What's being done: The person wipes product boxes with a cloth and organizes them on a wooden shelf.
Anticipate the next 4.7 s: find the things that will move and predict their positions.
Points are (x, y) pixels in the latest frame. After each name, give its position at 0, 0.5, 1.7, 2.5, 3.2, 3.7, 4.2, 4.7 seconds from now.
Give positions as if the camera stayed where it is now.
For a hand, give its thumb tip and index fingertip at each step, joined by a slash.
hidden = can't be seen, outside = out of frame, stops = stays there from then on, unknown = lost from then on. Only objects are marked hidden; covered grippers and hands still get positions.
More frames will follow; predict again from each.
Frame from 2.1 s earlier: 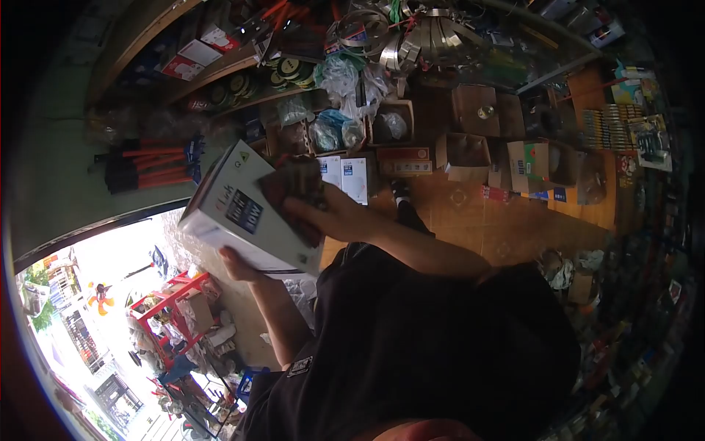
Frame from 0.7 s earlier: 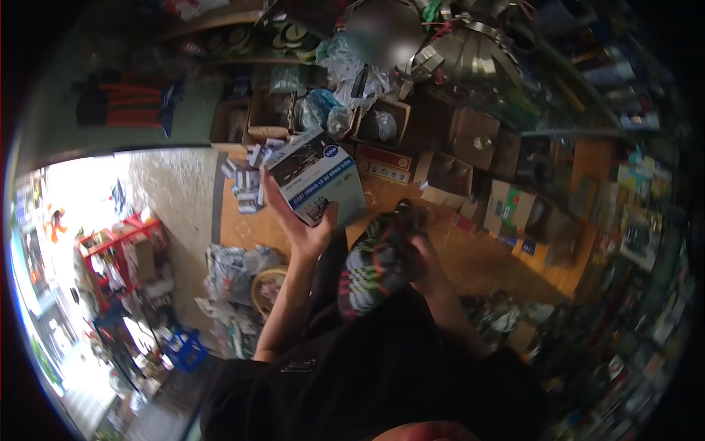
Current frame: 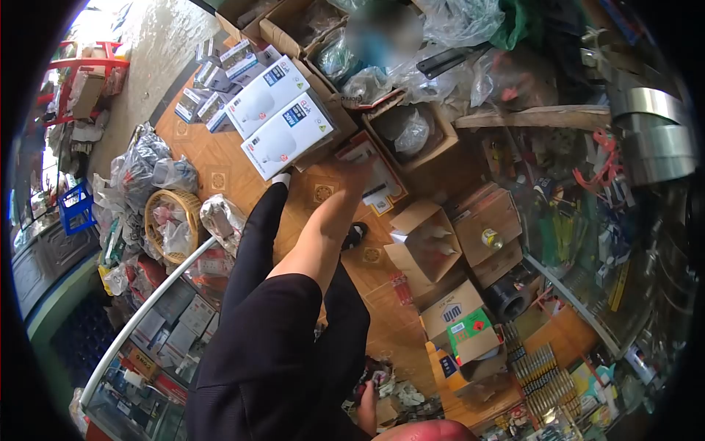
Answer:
striped woven cloth: (363, 391) (376, 351) hidden hidden hidden hidden hidden hidden
left hand: (373, 160)/(333, 160) (345, 278)/(360, 272) unknown
right hand: (370, 381)/(366, 381) (372, 357)/(392, 334) unknown

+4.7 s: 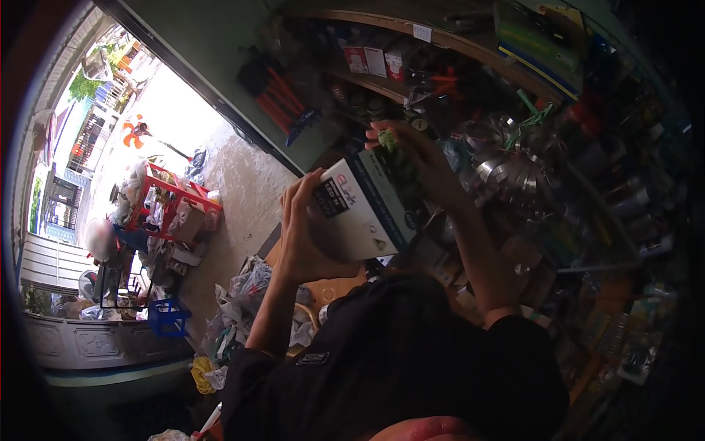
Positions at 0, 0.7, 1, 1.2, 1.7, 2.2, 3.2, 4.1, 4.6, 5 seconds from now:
striped woven cloth: (398, 165) (413, 165) (407, 196) (398, 177) (378, 204) (366, 174) (461, 289) (454, 360) (464, 330) (429, 277)
white LED bulb box: (355, 209) (358, 191) (368, 176) (367, 179) (336, 191) (350, 188) (460, 233) (459, 271) (451, 270) (451, 270)
left hand: (354, 252)/(315, 169) (312, 190)/(334, 164) (326, 154)/(339, 140) (335, 174)/(354, 165) (298, 184)/(316, 173) (322, 209)/(327, 182) (448, 238)/(435, 212) (466, 276)/(459, 255) (453, 294)/(455, 292) (411, 251)/(415, 252)
right hand: (393, 144)/(375, 124) (393, 168)/(395, 149) (403, 186)/(407, 158) (402, 162)/(413, 130) (378, 204)/(394, 166) (369, 174)/(386, 125) (456, 285)/(460, 278) (456, 361)/(458, 357) (463, 325)/(468, 321) (435, 277)/(438, 267)

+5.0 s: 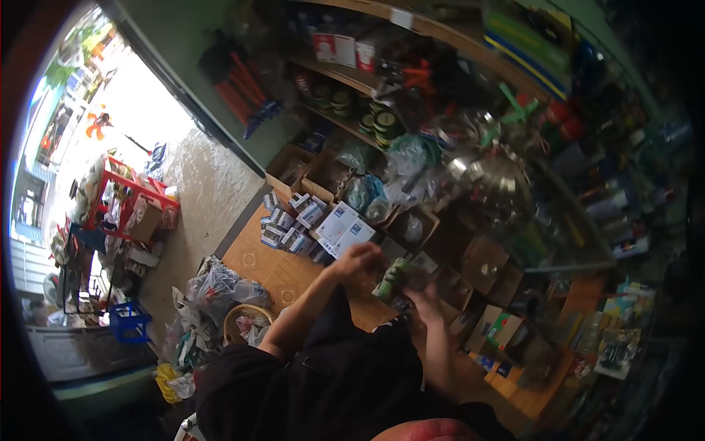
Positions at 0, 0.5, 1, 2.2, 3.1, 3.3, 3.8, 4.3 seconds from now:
striped woven cloth: (397, 282) (317, 216) (295, 149) (352, 157) (358, 183) (343, 148) (306, 132) (360, 145)
left hand: (375, 254)/(380, 255) (292, 192)/(300, 193) (248, 141)/(269, 140) (293, 126)/(323, 141) (337, 191)/(350, 184) (314, 151)/(321, 140) (269, 110)/(286, 99) (321, 164)/(346, 134)
right hand: (403, 283)/(406, 272) (331, 195)/(335, 199) (345, 157)/(348, 153) (366, 157)/(364, 141) (378, 189)/(379, 171) (380, 165)/(384, 140) (383, 135)/(384, 121) (383, 131)/(399, 129)

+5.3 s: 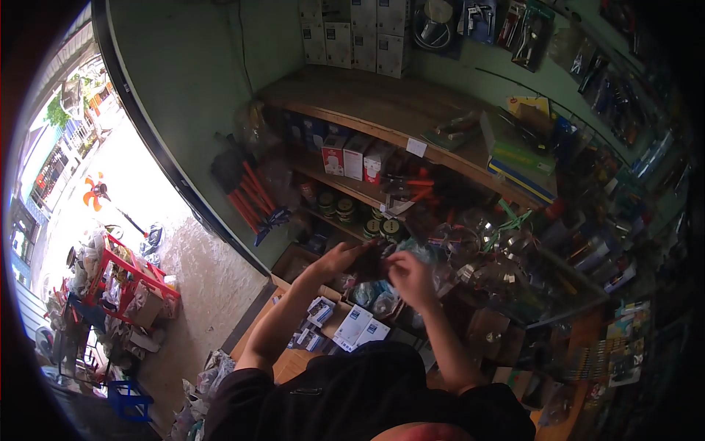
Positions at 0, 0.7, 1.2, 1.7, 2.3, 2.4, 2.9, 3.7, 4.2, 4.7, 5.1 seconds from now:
striped woven cloth: (372, 261) (370, 216) (383, 100) (388, 104) (387, 102) (387, 101) (384, 76) (503, 213) (500, 277) (496, 287) (442, 333)
white LED bulb box: (392, 17) (392, 17) (392, 17) (389, 13) (382, 1) outside (342, 83) (452, 211) (478, 247) (480, 238) (431, 274)
left hand: (364, 249)/(369, 250) (361, 193)/(378, 174) (355, 44)/(351, 42) (392, 5)/outside (395, 5)/outside (382, 1)/outside (358, 106)/(344, 53) (457, 247)/(494, 192) (472, 228)/(480, 185) (479, 256)/(464, 207) (407, 249)/(426, 247)
right hand: (392, 267)/(392, 259) (380, 223)/(373, 205) (393, 95)/(395, 88) (403, 97)/(399, 94) (402, 96)/(397, 94) (400, 95)/(397, 94) (391, 94)/(395, 80) (509, 184)/(486, 175) (507, 230)/(496, 212) (518, 259)/(512, 238) (458, 304)/(465, 281)

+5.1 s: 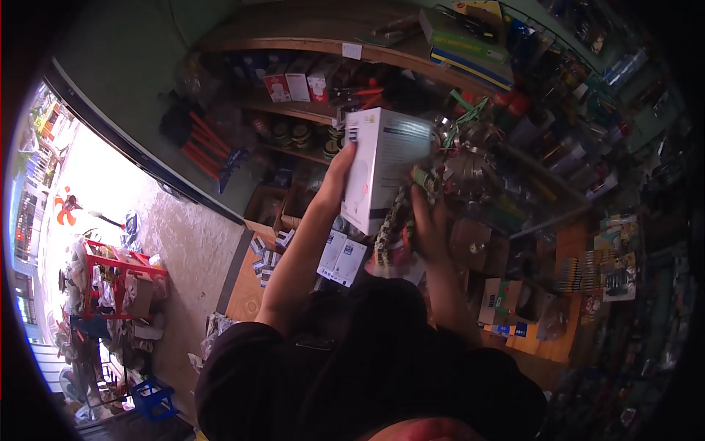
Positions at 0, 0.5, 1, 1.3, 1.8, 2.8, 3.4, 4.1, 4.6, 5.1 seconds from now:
striped woven cloth: (402, 226) (399, 238) (379, 228) (344, 239) (335, 241) (394, 243) (404, 228) (397, 246) (351, 271) (331, 285)
white LED bulb box: (383, 168) (374, 205) (368, 194) (333, 193) (300, 175) (359, 184) (443, 178) (420, 255) (421, 277) hidden
left hand: (348, 141)/(371, 139) (357, 198)/(369, 192) (362, 194)/(348, 165) (315, 182)/(336, 177) (275, 165)/(302, 155) (335, 144)/(351, 144) (393, 235)/(401, 197) (391, 253)/(404, 227) (350, 272)/(351, 264) (330, 286)/(329, 280)
right hand: (414, 190)/(419, 166) (403, 204)/(400, 189) (392, 209)/(390, 195) (366, 219)/(365, 203) (352, 218)/(350, 199) (413, 216)/(413, 170) (466, 191)/(442, 165) (438, 251)/(419, 239) (415, 270)/(439, 272) (384, 256)/(383, 244)

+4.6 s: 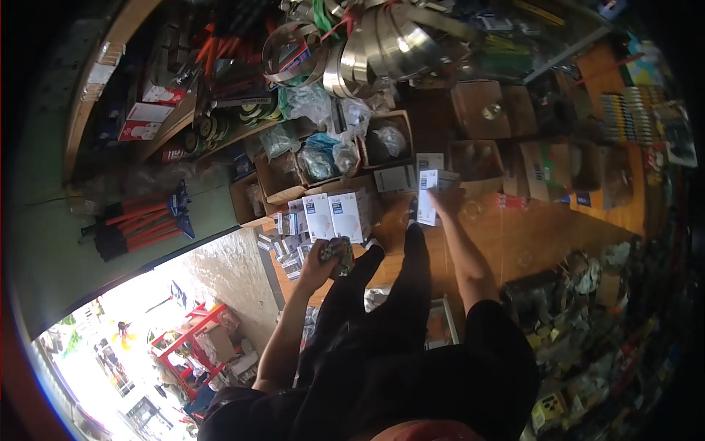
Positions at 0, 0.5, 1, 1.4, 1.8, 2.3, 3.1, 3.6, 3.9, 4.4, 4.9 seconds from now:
striped woven cloth: (338, 256) (334, 269) (294, 262) (56, 148) (69, 92) (73, 83) hidden (163, 206) (339, 268) (289, 300) (275, 307)
white LED bulb box: hidden hidden hidden hidden hidden hidden hidden (158, 324) (198, 368) (208, 388) (169, 356)
left hand: (337, 258)/(335, 247) (334, 272)/(331, 263) (302, 269)/(293, 252) (64, 186)/(54, 178) unknown
right hand: (426, 191)/(458, 176) (386, 181)/(377, 168) (337, 210)/(338, 204) (74, 154)/(43, 154) (86, 97)/(56, 102) (85, 92)/(62, 91) unknown

